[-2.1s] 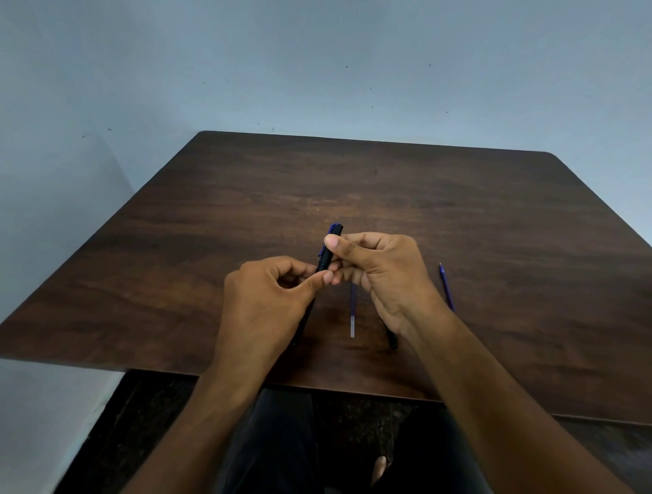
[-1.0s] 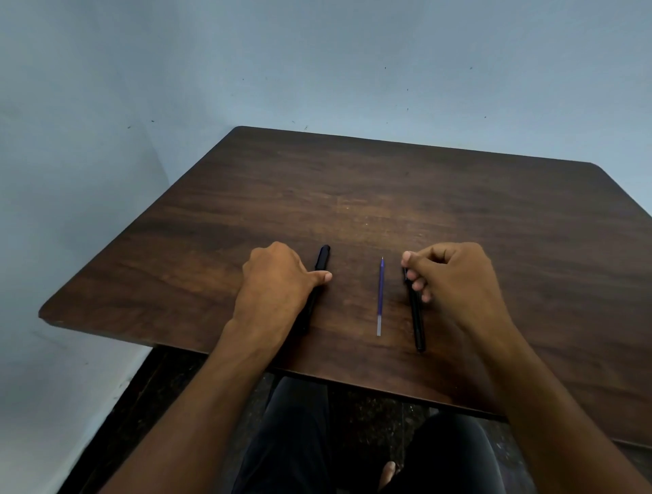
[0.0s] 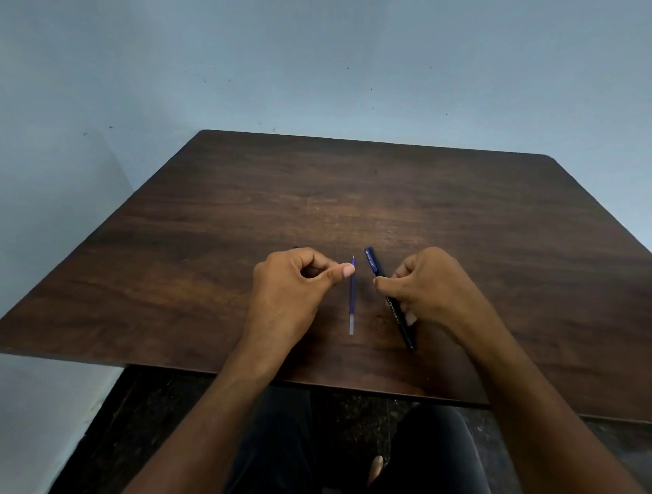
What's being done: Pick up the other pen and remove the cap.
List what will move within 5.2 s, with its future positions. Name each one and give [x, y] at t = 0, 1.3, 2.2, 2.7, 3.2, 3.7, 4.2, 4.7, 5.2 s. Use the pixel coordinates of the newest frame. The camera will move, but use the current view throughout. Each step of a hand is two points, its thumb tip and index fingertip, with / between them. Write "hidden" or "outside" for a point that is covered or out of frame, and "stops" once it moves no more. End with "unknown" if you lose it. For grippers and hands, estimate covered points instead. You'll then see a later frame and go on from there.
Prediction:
black pen barrel: [391, 300] [412, 264] [434, 287] [402, 292] [396, 289] stops
black pen cap with blue clip: [373, 262] [330, 229] [385, 284] [390, 289] stops
black and blue pen tip section: hidden [377, 238] [410, 249] [373, 248] [365, 247] [364, 243] stops
left hand: [353, 262]/[340, 276] [332, 227]/[331, 233] [391, 260]/[373, 270] [367, 247]/[376, 240] [367, 241]/[370, 243] [368, 244]/[378, 233] [370, 231]/[377, 229] [370, 238]/[362, 239] [372, 235]/[362, 235]
right hand: [373, 283]/[391, 297] [391, 254]/[401, 280] [424, 262]/[414, 284] [388, 272]/[371, 282] [381, 271]/[369, 283] [382, 267]/[369, 279] [382, 264]/[367, 277] [380, 266]/[366, 274] [381, 265]/[369, 270]

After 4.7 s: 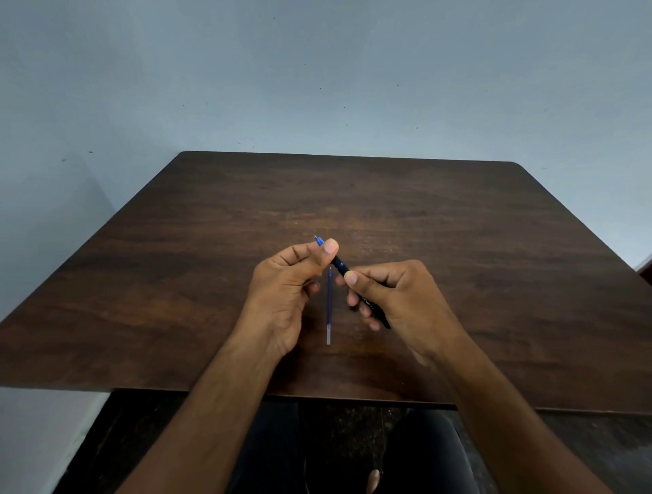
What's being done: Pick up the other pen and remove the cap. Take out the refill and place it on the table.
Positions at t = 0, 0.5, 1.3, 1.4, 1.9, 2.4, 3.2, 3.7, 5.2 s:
black pen barrel: [365, 295] [366, 293] [370, 290] [370, 290] [377, 295] [405, 297] [397, 306] [381, 306] [366, 284]
black and blue pen tip section: [330, 254] [331, 252] [335, 249] [334, 250] [331, 239] [336, 265] [363, 309] [359, 323] [359, 323]
blue ink refill: hidden hidden hidden hidden [350, 262] [371, 255] [375, 254] [379, 251] [443, 305]
left hand: [338, 249]/[332, 250] [339, 246]/[333, 246] [342, 249]/[340, 241] [343, 244]/[336, 246] [338, 230]/[328, 238] [345, 256]/[339, 262] [381, 315]/[348, 304] [362, 283]/[350, 291] [385, 280]/[379, 265]
right hand: [351, 276]/[338, 283] [352, 275]/[342, 279] [357, 275]/[349, 269] [354, 277]/[348, 269] [359, 280]/[352, 263] [385, 276]/[379, 267] [381, 277]/[380, 270] [377, 276]/[377, 270] [429, 280]/[438, 290]

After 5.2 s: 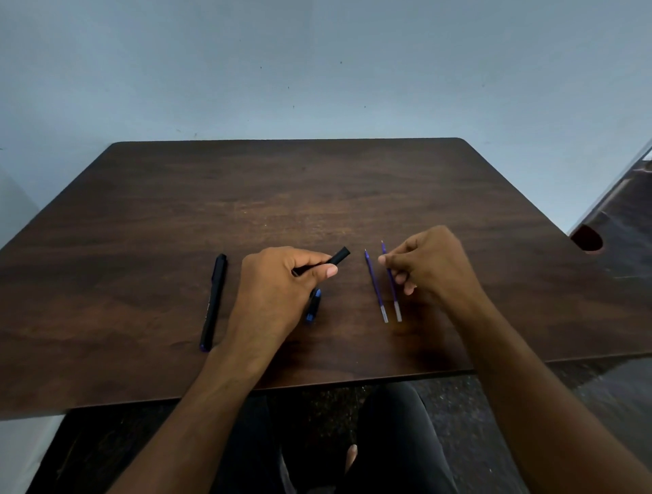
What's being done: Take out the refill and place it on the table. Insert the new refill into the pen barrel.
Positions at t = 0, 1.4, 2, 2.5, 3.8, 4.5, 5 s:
black pen barrel: [315, 269] [235, 269] [234, 272] [234, 277] [246, 275] [253, 281] [247, 280]
blue ink refill: [392, 282] [331, 272] stops
blue ink refill: [280, 293] [280, 293] [279, 295] [283, 255] [289, 240] [281, 253] [287, 256]
left hand: [332, 263]/[327, 248] [249, 260]/[242, 252] [247, 266]/[240, 259] [249, 272]/[244, 257] [253, 269]/[265, 257] [266, 278]/[271, 259] [259, 280]/[263, 258]
right hand: [381, 258]/[389, 268] [273, 277]/[293, 270] [279, 274]/[287, 264] [283, 240]/[293, 252] [283, 251]/[284, 260] [288, 236]/[296, 243] [294, 292]/[330, 308]

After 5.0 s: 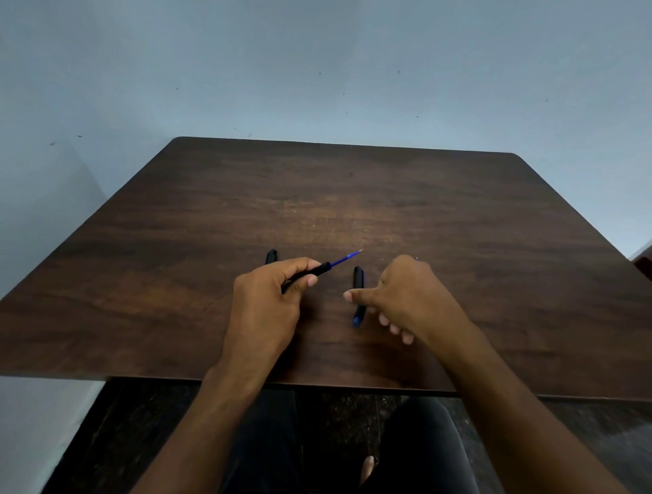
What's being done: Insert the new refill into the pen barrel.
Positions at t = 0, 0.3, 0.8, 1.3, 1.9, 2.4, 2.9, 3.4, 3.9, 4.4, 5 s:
black and blue pen tip section: [360, 313] [361, 311] [383, 244] [385, 249] [363, 255] [359, 259] [353, 262] stops
left hand: [311, 277]/[317, 257] [306, 278]/[312, 258] [307, 277]/[314, 258] [310, 278]/[317, 258] [318, 274]/[326, 256] [320, 277]/[326, 259] [319, 279]/[327, 262] stops
right hand: [342, 294]/[376, 313] [352, 300]/[373, 314] [384, 246]/[372, 245] [387, 248]/[372, 250] [363, 257]/[352, 255] [354, 259]/[346, 262] [352, 245]/[358, 269] [364, 244]/[373, 275] [361, 249]/[371, 274] [356, 259]/[362, 272] [357, 258]/[364, 277]

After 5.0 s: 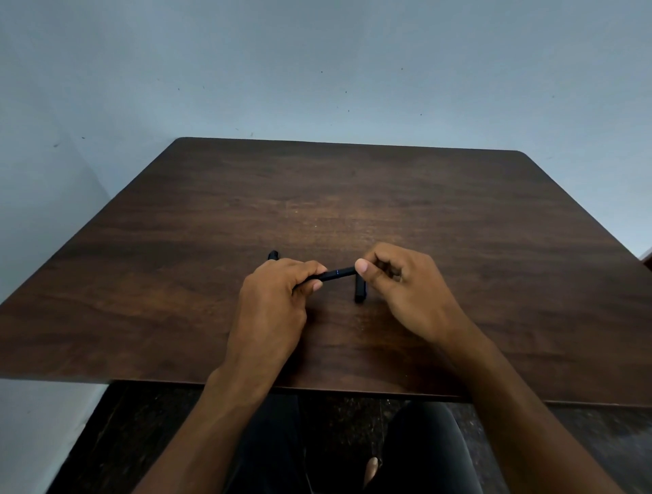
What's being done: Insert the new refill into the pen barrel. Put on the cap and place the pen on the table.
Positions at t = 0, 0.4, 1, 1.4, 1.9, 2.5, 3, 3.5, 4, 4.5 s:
black pen barrel: [308, 280] [307, 284] [293, 275] [290, 277] [297, 279] [305, 279] [305, 280] [305, 284] stops
black pen cap with blue clip: [360, 286] [360, 286] [360, 286] [365, 271] [385, 244] [361, 257] [355, 257] [348, 256] [344, 258] [311, 254]
black and blue pen tip section: [352, 271] [351, 273] [337, 253] [335, 257] [341, 260] hidden hidden hidden hidden hidden
left hand: [315, 281]/[326, 267] [315, 286]/[323, 269] [302, 274]/[305, 255] [300, 277]/[303, 258] [306, 281]/[309, 260] [315, 280]/[320, 261] [314, 280]/[318, 262] [312, 285]/[315, 266] [315, 286]/[316, 269] [307, 281]/[310, 268]
right hand: [358, 261]/[365, 280] [358, 259]/[375, 288] [338, 281]/[362, 274] [367, 274]/[365, 277] [383, 244]/[371, 248] [361, 259]/[355, 257] [354, 256]/[348, 260] [347, 254]/[340, 261] [344, 254]/[336, 265] [307, 271]/[304, 279]

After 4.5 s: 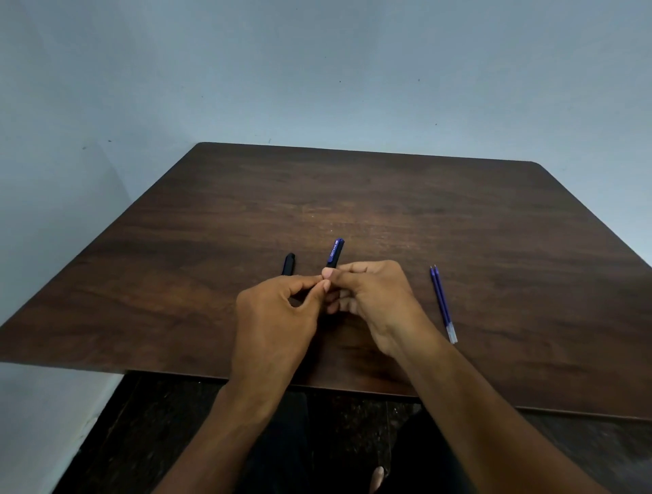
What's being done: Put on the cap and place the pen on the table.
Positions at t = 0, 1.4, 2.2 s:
black capped pen: [288, 265] [286, 300] [285, 299]
black pen barrel: [322, 288] [298, 307] [294, 306]
black pen cap with blue clip: [335, 255] [299, 269] [298, 268]
left hand: [325, 283]/[329, 270] [290, 273]/[288, 273] [289, 272]/[288, 273]
right hand: [325, 274]/[322, 281] [293, 276]/[302, 283] [296, 279]/[304, 283]

